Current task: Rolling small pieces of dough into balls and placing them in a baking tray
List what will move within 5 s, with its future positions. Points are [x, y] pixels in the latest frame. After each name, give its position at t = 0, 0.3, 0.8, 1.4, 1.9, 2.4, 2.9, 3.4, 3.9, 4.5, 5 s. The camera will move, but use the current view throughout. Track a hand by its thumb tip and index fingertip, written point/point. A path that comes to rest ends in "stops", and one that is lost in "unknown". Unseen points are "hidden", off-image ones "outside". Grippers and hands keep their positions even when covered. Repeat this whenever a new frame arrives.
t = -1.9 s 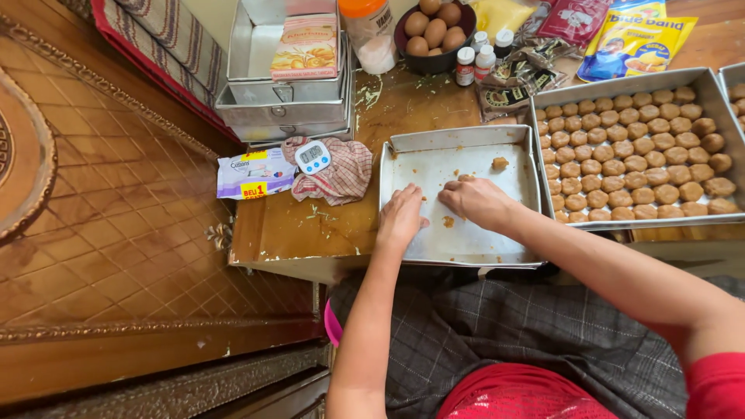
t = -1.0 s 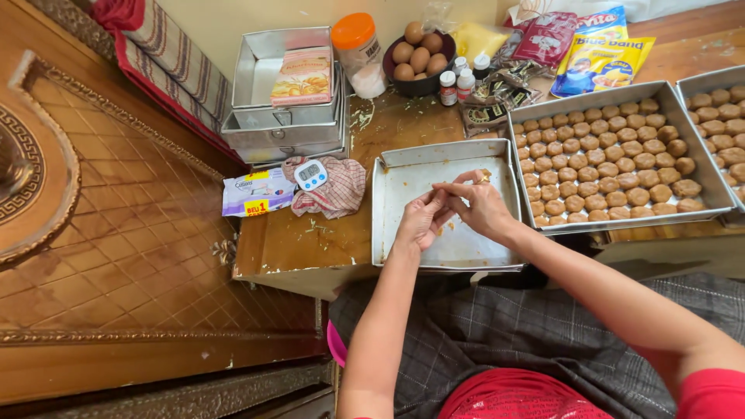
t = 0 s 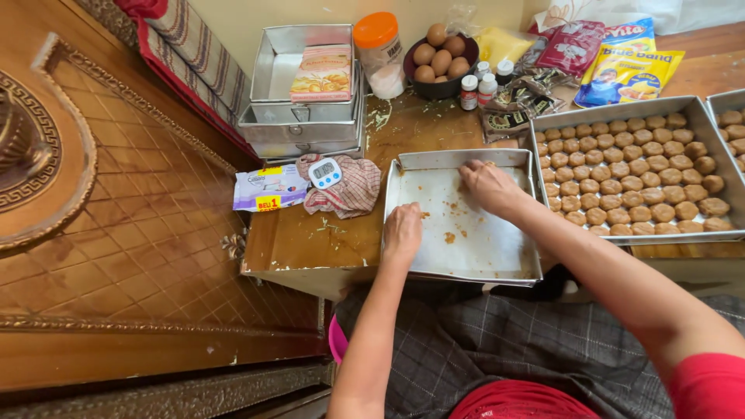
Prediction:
small lump of brown dough: [468, 176] [455, 184] [457, 203] [455, 203] [453, 203] [453, 203] [450, 209] [463, 197] [474, 188] [490, 191] [490, 191]
left hand: [412, 218]/[415, 221] [413, 221]/[417, 224] [440, 220]/[444, 214] [405, 212]/[408, 217] [408, 213]/[411, 220] [408, 216]/[413, 220] [407, 215]/[412, 220] [408, 217]/[412, 221] [408, 215]/[413, 221] [413, 219]/[414, 222] [461, 213]/[459, 195]
right hand: [464, 186]/[464, 180] [457, 194]/[452, 187] [474, 206]/[462, 195] [427, 219]/[427, 223] [445, 243]/[442, 246] [479, 230]/[475, 204] [462, 224]/[453, 218] [460, 201]/[454, 195] [468, 190]/[465, 186] [492, 185]/[483, 176] [473, 222]/[472, 215]

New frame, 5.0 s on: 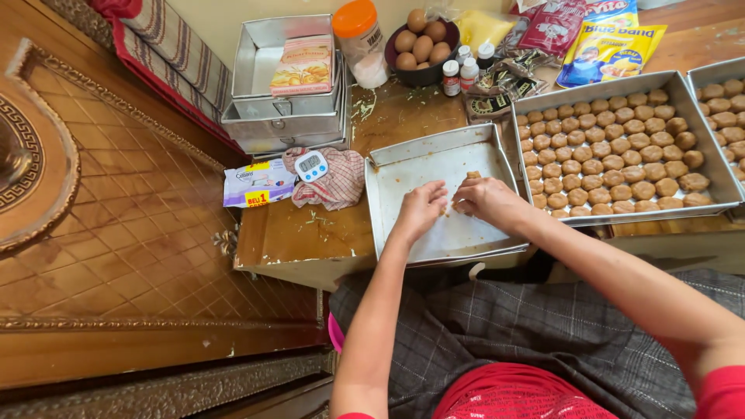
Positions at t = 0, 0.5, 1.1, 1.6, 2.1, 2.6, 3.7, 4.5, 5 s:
left hand: [444, 200]/[442, 182] [431, 216]/[429, 200] [431, 231]/[416, 205] [430, 230]/[416, 205] [431, 232]/[416, 200] [431, 232]/[417, 204] stops
right hand: [456, 208]/[455, 202] [455, 209]/[440, 201] [445, 208]/[441, 206] [444, 213]/[441, 211] [434, 202]/[432, 195] [436, 193]/[433, 192] [463, 215]/[462, 214] [440, 209]/[443, 209] [443, 166]/[444, 184]

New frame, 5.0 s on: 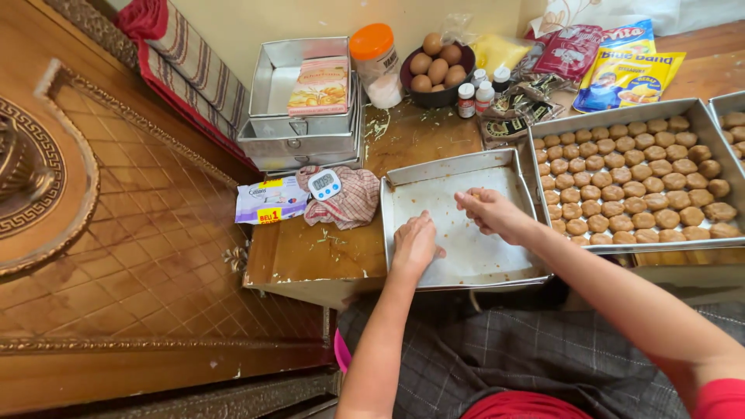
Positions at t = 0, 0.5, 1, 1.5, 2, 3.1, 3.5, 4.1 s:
small lump of brown dough: [491, 201] [491, 201] [491, 201] [491, 201] [491, 201] [491, 201] [491, 201] [456, 191]
left hand: [440, 256]/[426, 226] [442, 256]/[426, 227] [446, 198]/[440, 186] [436, 192]/[438, 186] [436, 186]/[437, 185] [438, 181]/[431, 180] [430, 185]/[427, 177] [426, 185]/[428, 179]
right hand: [460, 190]/[460, 208] [455, 212]/[453, 210] [453, 208]/[459, 213] [451, 226]/[449, 221] [452, 202]/[457, 202] [469, 218]/[463, 209] [460, 219]/[452, 207] [453, 195]/[448, 191]

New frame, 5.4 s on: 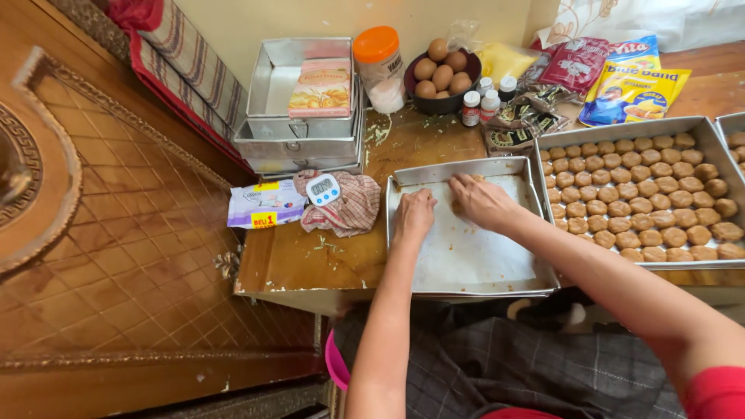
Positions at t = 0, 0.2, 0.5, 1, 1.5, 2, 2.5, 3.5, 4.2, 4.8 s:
small lump of brown dough: [458, 206] [458, 206] [458, 206] [458, 206] [458, 206] [458, 206] [455, 229] [470, 226] [461, 231] [443, 236]
right hand: [453, 199]/[452, 187] [448, 194]/[448, 187] [453, 208]/[455, 211] [507, 224]/[508, 205] [522, 240]/[523, 229] [496, 216]/[499, 208] [464, 238]/[463, 242] [474, 228]/[474, 226] [471, 234]/[470, 234] [447, 244]/[449, 240]

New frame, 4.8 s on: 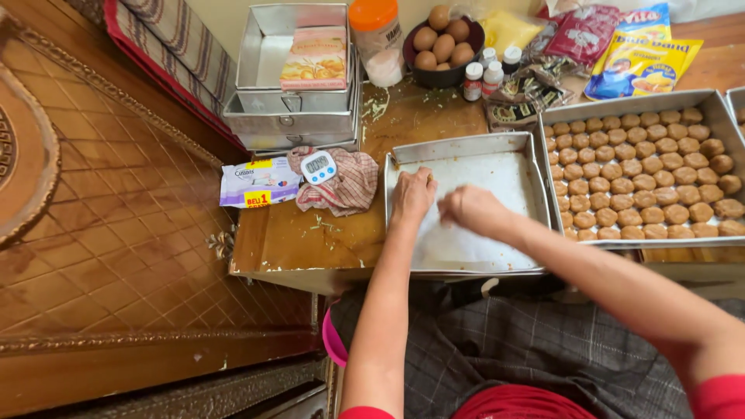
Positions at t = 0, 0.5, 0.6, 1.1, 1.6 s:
small lump of brown dough: [448, 212] [488, 183] [492, 174] [495, 165] [486, 168]
right hand: [447, 222]/[449, 218] [483, 187]/[489, 184] [489, 183]/[494, 182] stops

